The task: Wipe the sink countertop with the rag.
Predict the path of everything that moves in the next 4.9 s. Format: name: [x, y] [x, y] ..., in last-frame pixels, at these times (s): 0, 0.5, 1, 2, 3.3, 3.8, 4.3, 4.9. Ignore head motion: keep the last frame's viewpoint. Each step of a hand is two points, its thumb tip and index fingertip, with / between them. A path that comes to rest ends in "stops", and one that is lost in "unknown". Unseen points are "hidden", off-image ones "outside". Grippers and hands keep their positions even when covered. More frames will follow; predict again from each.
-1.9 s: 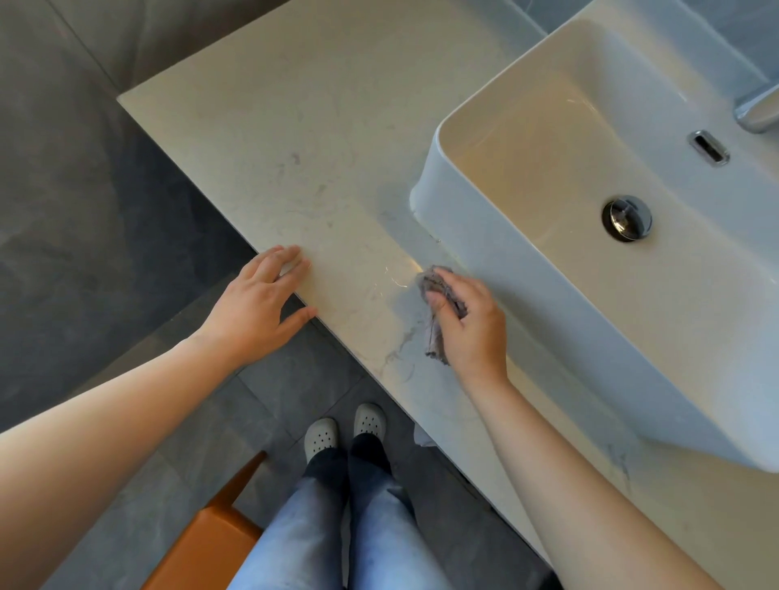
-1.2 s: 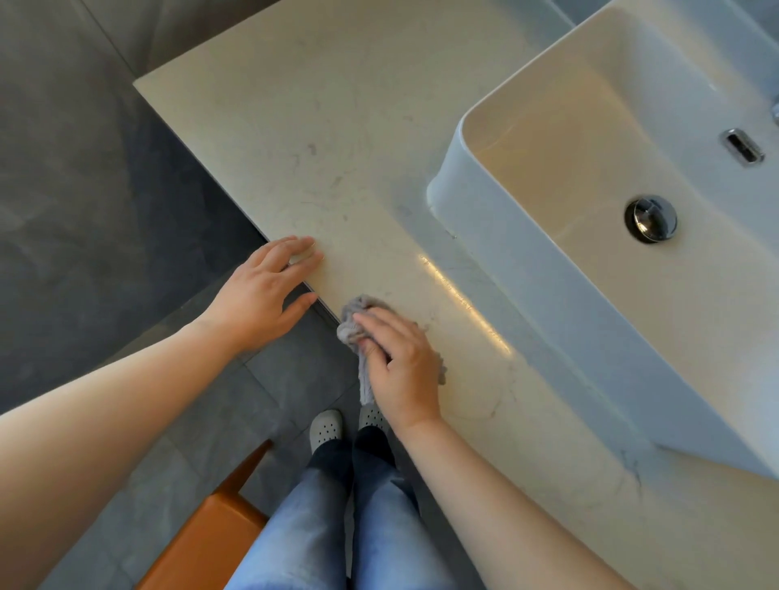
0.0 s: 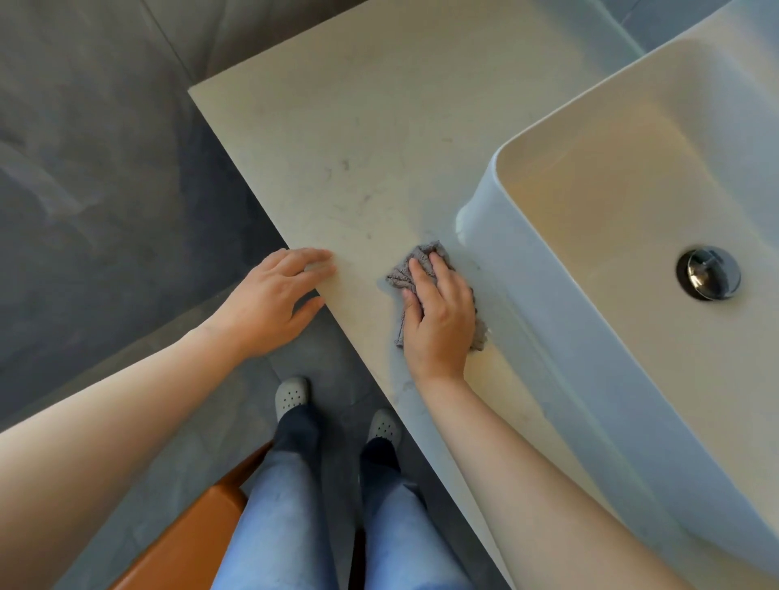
gray rag: [427, 290] [351, 334] [410, 295] [359, 296] [312, 267] [431, 218] [345, 217] [401, 201]
left hand: [321, 298]/[329, 269] [287, 259]/[296, 228] [280, 256]/[296, 230] [272, 249]/[292, 227] [256, 195]/[269, 165] [250, 189]/[269, 167] [246, 194]/[270, 165] [232, 190]/[252, 157]
right hand: [411, 287]/[416, 264] [341, 342]/[345, 312] [398, 295]/[418, 264] [366, 286]/[380, 259] [290, 262]/[301, 245] [423, 205]/[441, 195] [326, 207]/[345, 191] [395, 189]/[412, 177]

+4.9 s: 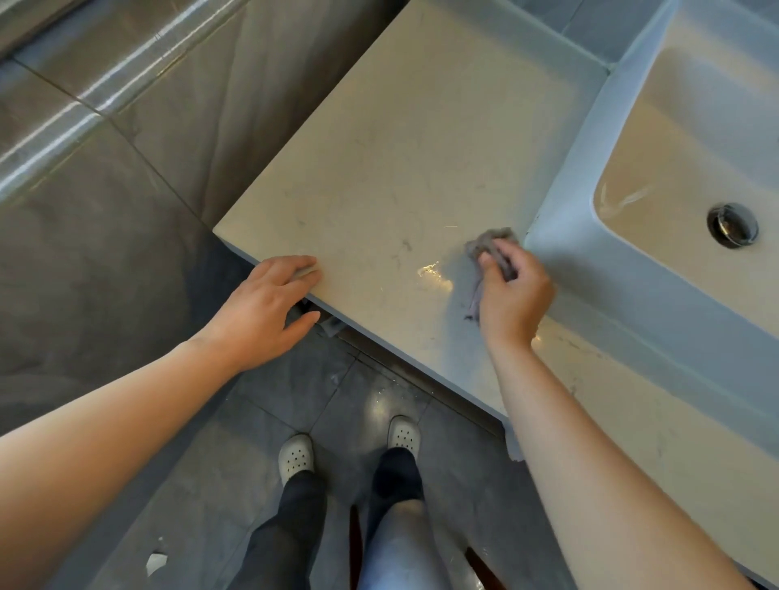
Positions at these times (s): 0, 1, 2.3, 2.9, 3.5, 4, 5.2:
gray rag: [491, 265] [357, 332] [394, 255] [401, 261] [483, 229] [398, 224] [430, 227]
left hand: [311, 316]/[313, 274] [280, 292]/[284, 261] [262, 260]/[261, 232] [248, 265]/[242, 241] [272, 236]/[250, 235] [264, 245]/[249, 235] [260, 255]/[250, 232]
right hand: [482, 257]/[490, 239] [344, 325]/[345, 302] [373, 248]/[381, 228] [398, 248]/[402, 229] [486, 209]/[499, 198] [378, 215]/[384, 197] [422, 223]/[433, 196]

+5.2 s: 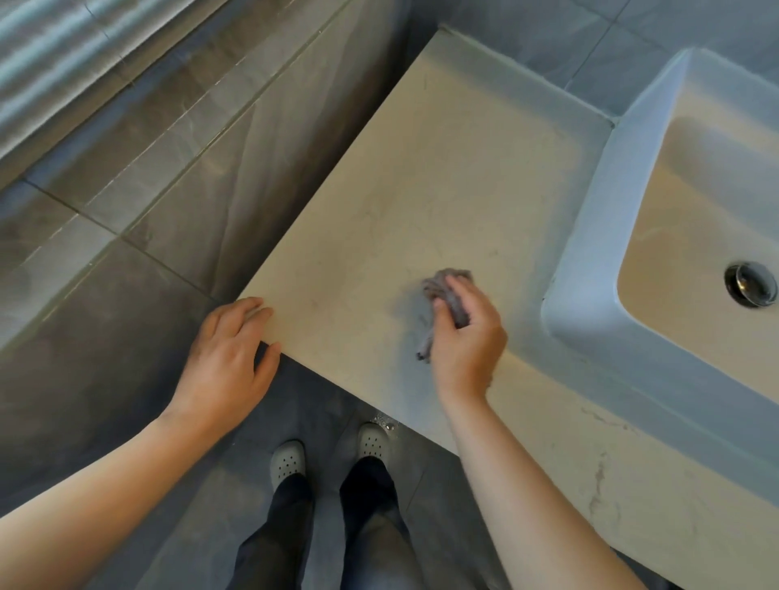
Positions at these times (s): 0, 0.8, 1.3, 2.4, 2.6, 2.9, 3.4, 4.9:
gray rag: [448, 308] [315, 350] [285, 336] [435, 298] [500, 302] [514, 299] [452, 298] [592, 117]
left hand: [275, 344]/[263, 318] [228, 363]/[227, 322] [215, 365]/[215, 324] [274, 336]/[273, 311] [333, 324]/[322, 300] [339, 319]/[328, 288] [343, 306]/[331, 283] [436, 119]/[417, 110]
right hand: [439, 304]/[450, 276] [307, 340]/[306, 311] [270, 331]/[266, 310] [433, 279]/[439, 259] [505, 287]/[514, 273] [506, 279]/[517, 269] [455, 274]/[458, 260] [589, 112]/[591, 104]

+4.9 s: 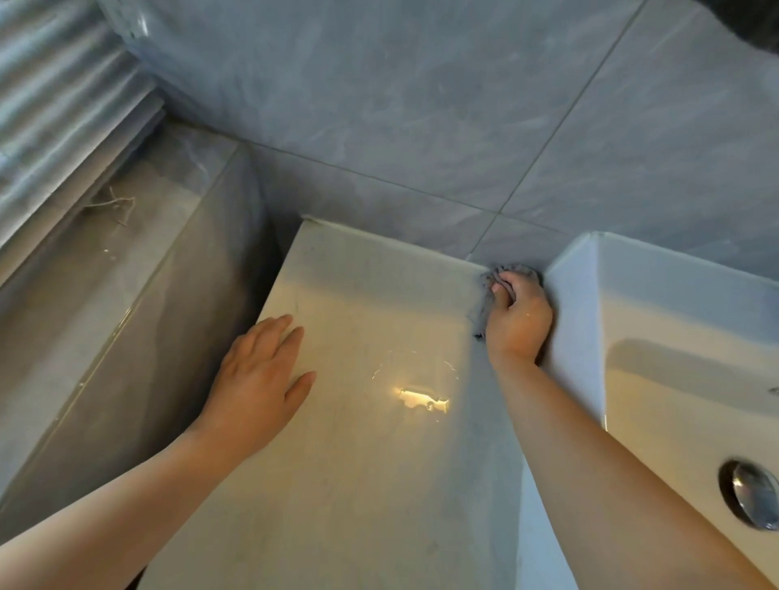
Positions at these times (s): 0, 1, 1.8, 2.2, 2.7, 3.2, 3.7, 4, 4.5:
gray rag: [504, 293] [459, 292] [392, 292] [372, 243] [327, 293] [309, 245] [315, 262] [270, 315] [326, 287]
left hand: [312, 372]/[292, 339] [270, 363]/[256, 323] [271, 360]/[254, 325] [270, 360]/[255, 326] [272, 361]/[250, 332] [271, 360]/[252, 331] [233, 391]/[227, 370] [223, 417]/[228, 411] [223, 418]/[231, 414]
right hand: [500, 289]/[498, 277] [439, 295]/[444, 279] [368, 298]/[369, 281] [351, 254]/[345, 242] [309, 300]/[300, 289] [285, 251]/[282, 240] [294, 255]/[288, 243] [238, 326]/[235, 317] [310, 283]/[303, 269]

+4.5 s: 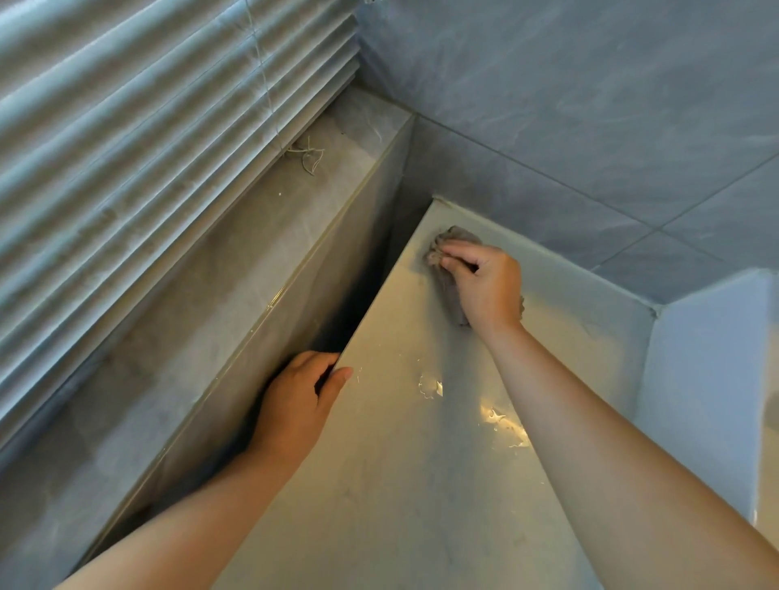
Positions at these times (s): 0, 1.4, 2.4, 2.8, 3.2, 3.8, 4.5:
gray rag: [458, 268] [487, 384] [582, 418] [527, 488] [586, 442] [555, 510] [471, 563]
left hand: [345, 367]/[348, 365] [376, 433]/[351, 368] [406, 490]/[395, 435] [405, 494]/[395, 437] [404, 499]/[396, 437] [402, 508]/[397, 433] [365, 545]/[367, 469]
right hand: [443, 261]/[439, 246] [476, 375]/[473, 354] [576, 407]/[580, 386] [521, 473]/[519, 450] [588, 426]/[603, 412] [560, 511]/[567, 481] [461, 558]/[468, 526]

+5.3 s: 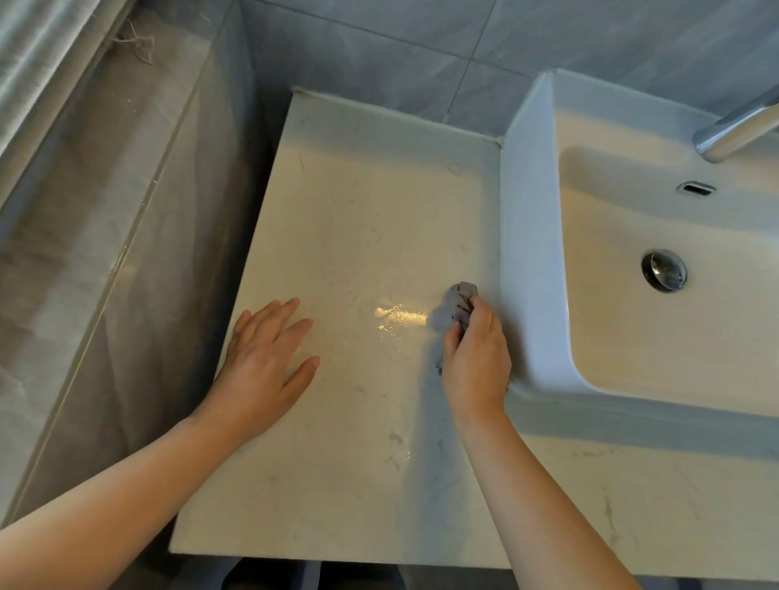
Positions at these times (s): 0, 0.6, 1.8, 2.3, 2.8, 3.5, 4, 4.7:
gray rag: [461, 315] [444, 333] [435, 312] [454, 300] [441, 297] [464, 313] [448, 319] [478, 280]
left hand: [314, 359]/[306, 326] [316, 353]/[310, 323] [326, 331]/[319, 304] [402, 296]/[392, 277] [443, 294]/[414, 285] [430, 265]/[398, 278] [433, 269]/[432, 295] [308, 335]/[303, 298]
right hand: [456, 323]/[472, 302] [471, 324]/[481, 298] [454, 299]/[479, 280] [479, 243]/[482, 218] [481, 281]/[489, 281] [498, 276]/[468, 280] [460, 295]/[442, 297] [476, 288]/[491, 268]

